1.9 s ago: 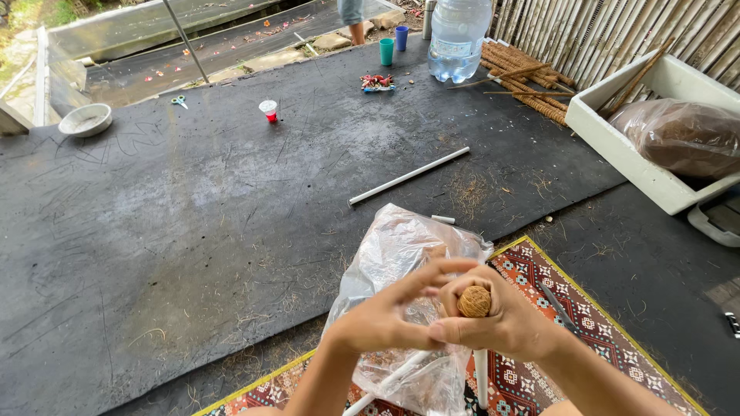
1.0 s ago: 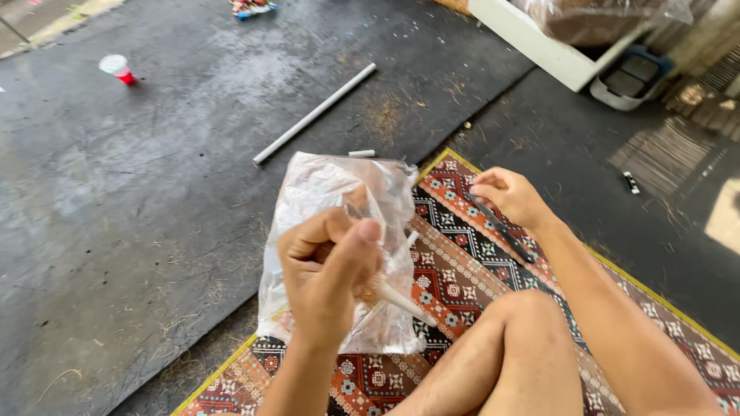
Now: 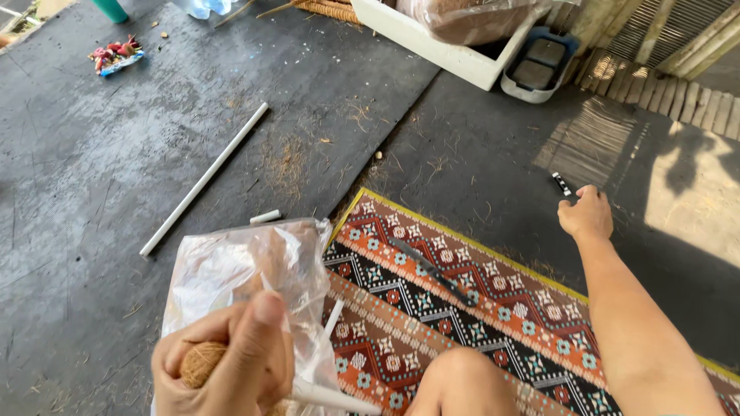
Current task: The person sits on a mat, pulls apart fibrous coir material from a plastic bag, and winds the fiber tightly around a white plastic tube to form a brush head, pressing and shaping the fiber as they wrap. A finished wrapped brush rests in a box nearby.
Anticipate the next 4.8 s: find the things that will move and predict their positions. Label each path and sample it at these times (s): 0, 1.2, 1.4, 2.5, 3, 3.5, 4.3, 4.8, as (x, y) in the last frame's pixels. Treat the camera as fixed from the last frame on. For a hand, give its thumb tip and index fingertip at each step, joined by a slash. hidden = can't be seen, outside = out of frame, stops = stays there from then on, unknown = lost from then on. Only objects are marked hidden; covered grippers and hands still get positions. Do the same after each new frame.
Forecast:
white plastic tube with coir-wrapped head: (214, 367) (288, 287) (241, 319) outside outside (185, 385) (340, 354) (355, 377)
small black thread spool: (564, 187) (399, 191) (296, 233) hidden hidden hidden (316, 279) (242, 344)
left hand: (267, 295)/(254, 378) (318, 239)/(325, 304) (257, 273)/(277, 274) (105, 404)/outside (130, 372)/outside (209, 347)/(248, 347) (360, 343)/(389, 334) (390, 360)/(384, 350)
right hand: (561, 198)/(580, 186) (390, 194)/(420, 221) (291, 221)/(338, 262) outside/(608, 2) unknown

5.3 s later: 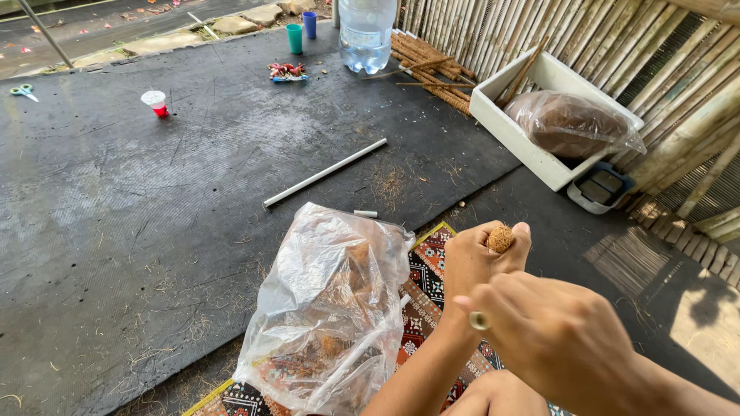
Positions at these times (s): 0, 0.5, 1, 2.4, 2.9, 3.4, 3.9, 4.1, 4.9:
white plastic tube with coir-wrapped head: (499, 240) (493, 240) (540, 288) (483, 213) (458, 205) (577, 368) (562, 276) (496, 234) (430, 220)
small black thread spool: (480, 321) (612, 283) (524, 210) (578, 311) (636, 343) (588, 216) (532, 304) (494, 361) (553, 338)
left hand: (525, 224)/(496, 261) (514, 228)/(497, 259) (568, 289)/(548, 306) (498, 201)/(492, 221) (471, 200)/(466, 227) (605, 368)/(574, 378) (581, 275)/(559, 295) (513, 232)/(498, 263) (450, 214)/(443, 246)
right hand: (479, 315)/(493, 308) (576, 270)/(583, 289) (500, 217)/(514, 227) (546, 298)/(568, 321) (588, 314)/(612, 367) (553, 239)/(601, 235) (448, 325)/(458, 327) (484, 353)/(502, 350) (512, 313)/(537, 356)

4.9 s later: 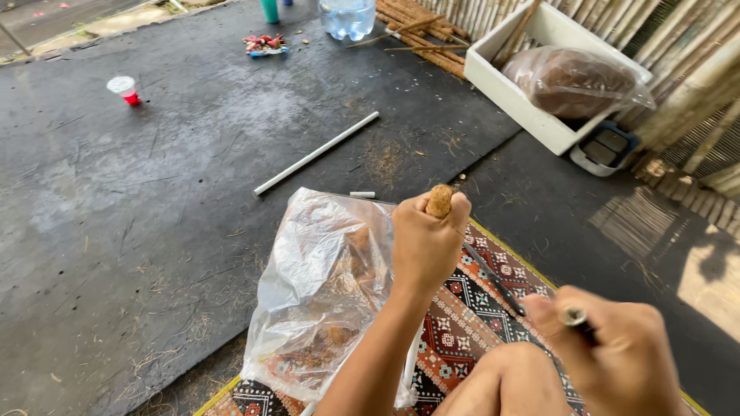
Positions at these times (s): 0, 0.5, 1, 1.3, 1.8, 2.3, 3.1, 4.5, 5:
white plastic tube with coir-wrapped head: (438, 203) (473, 256) (541, 278) (466, 207) (421, 190) (442, 181) (467, 196) (443, 215) (438, 226)
small black thread spool: (579, 324) (577, 192) (421, 222) (428, 275) (469, 169) (471, 147) (497, 167) (462, 181) (468, 178)
left hand: (460, 196)/(453, 230) (501, 255)/(480, 288) (582, 273)/(575, 278) (499, 219)/(498, 230) (442, 183)/(438, 210) (466, 175)/(457, 192) (486, 186)/(468, 158) (457, 199)/(425, 147) (463, 230)/(427, 184)
right hand: (533, 298)/(562, 342) (536, 208)/(585, 214) (453, 239)/(456, 232) (452, 264)/(447, 253) (421, 159)/(467, 192) (431, 153)/(439, 188) (457, 170)/(464, 199) (428, 184)/(433, 189) (425, 184)/(439, 213)

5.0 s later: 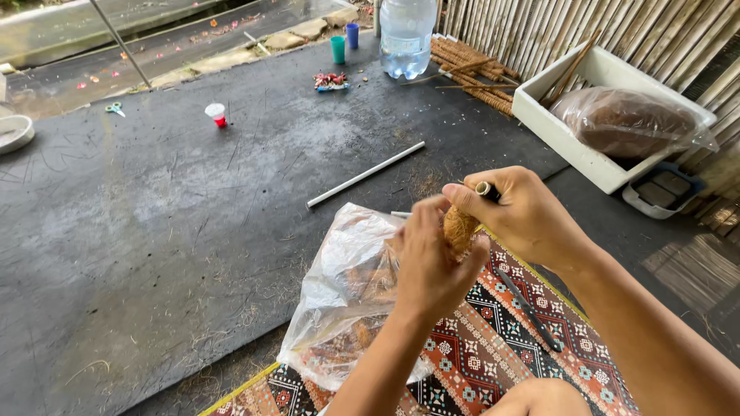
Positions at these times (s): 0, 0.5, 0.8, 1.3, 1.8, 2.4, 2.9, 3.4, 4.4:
white plastic tube with coir-wrapped head: (459, 231) (464, 220) (451, 210) (432, 206) (385, 221) (398, 201) (461, 232) (605, 311) (559, 228)
small black thread spool: (488, 192) (488, 197) (523, 186) (470, 295) (531, 296) (545, 305) (597, 195) (493, 203) (641, 336)
left hand: (483, 239)/(452, 194) (489, 206)/(448, 160) (477, 192)/(457, 216) (449, 187)/(442, 223) (404, 200)/(399, 238) (418, 187)/(410, 224) (487, 232)/(471, 258) (621, 322)/(597, 328) (576, 231)/(561, 244)
right hand: (449, 194)/(461, 221) (455, 200)/(470, 220) (466, 175)/(469, 207) (437, 278)/(468, 308) (498, 273)/(508, 315) (506, 286)/(530, 326) (549, 195)/(594, 222) (502, 212)/(504, 205) (606, 298)/(602, 349)

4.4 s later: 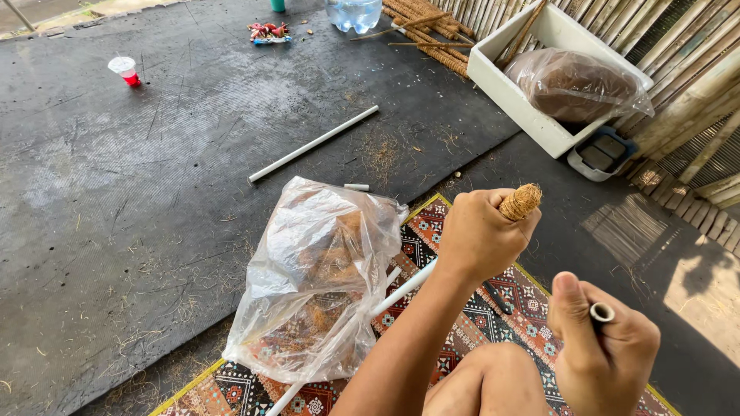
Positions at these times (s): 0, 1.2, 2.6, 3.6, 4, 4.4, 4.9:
white plastic tube with coir-wrapped head: (519, 203) (537, 258) (451, 179) (474, 205) (453, 218) (417, 220) (395, 199)
small black thread spool: (600, 317) (502, 182) (505, 223) (521, 207) (503, 215) (475, 198) (448, 182)
left hand: (537, 207)/(521, 221) (552, 276)/(528, 284) (469, 182)/(452, 206) (492, 223)/(476, 239) (481, 241)/(476, 218) (354, 228)/(319, 214) (337, 250)/(308, 236)
right hand: (567, 280)/(562, 330) (473, 193)/(515, 204) (470, 201)/(495, 248) (485, 219)/(459, 184) (468, 229)/(447, 206) (444, 211)/(425, 193) (419, 190)/(406, 172)

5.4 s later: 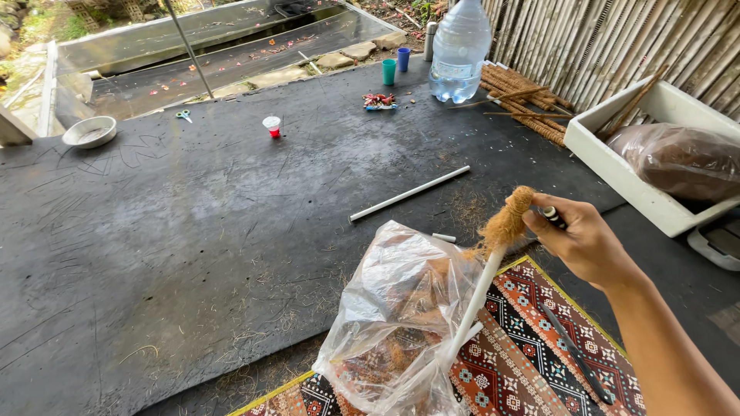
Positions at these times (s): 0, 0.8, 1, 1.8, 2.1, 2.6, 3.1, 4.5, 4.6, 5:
white plastic tube with coir-wrapped head: (504, 228) (466, 228) (467, 222) (467, 217) (476, 240) (512, 253) (644, 340) (580, 254) (573, 252) (608, 287)
small black thread spool: (553, 216) (507, 239) (501, 248) (565, 249) (567, 238) (569, 222) (550, 260) (693, 327) (687, 299) (641, 249)
left hand: (449, 295)/(420, 277) (494, 227)/(440, 185) (509, 201)/(508, 214) (513, 212)/(485, 238) (522, 253)/(485, 263) (541, 260)/(522, 289) (655, 353)/(631, 352) (604, 258)/(578, 285) (597, 255)/(576, 280) (617, 302)/(600, 315)
right hand: (526, 219)/(515, 211) (479, 242)/(468, 224) (478, 249)/(469, 236) (548, 228)/(538, 248) (548, 218)/(548, 255) (543, 205)/(573, 241) (524, 273)/(556, 277) (656, 288)/(638, 326) (652, 269)/(637, 301) (612, 236)/(618, 266)

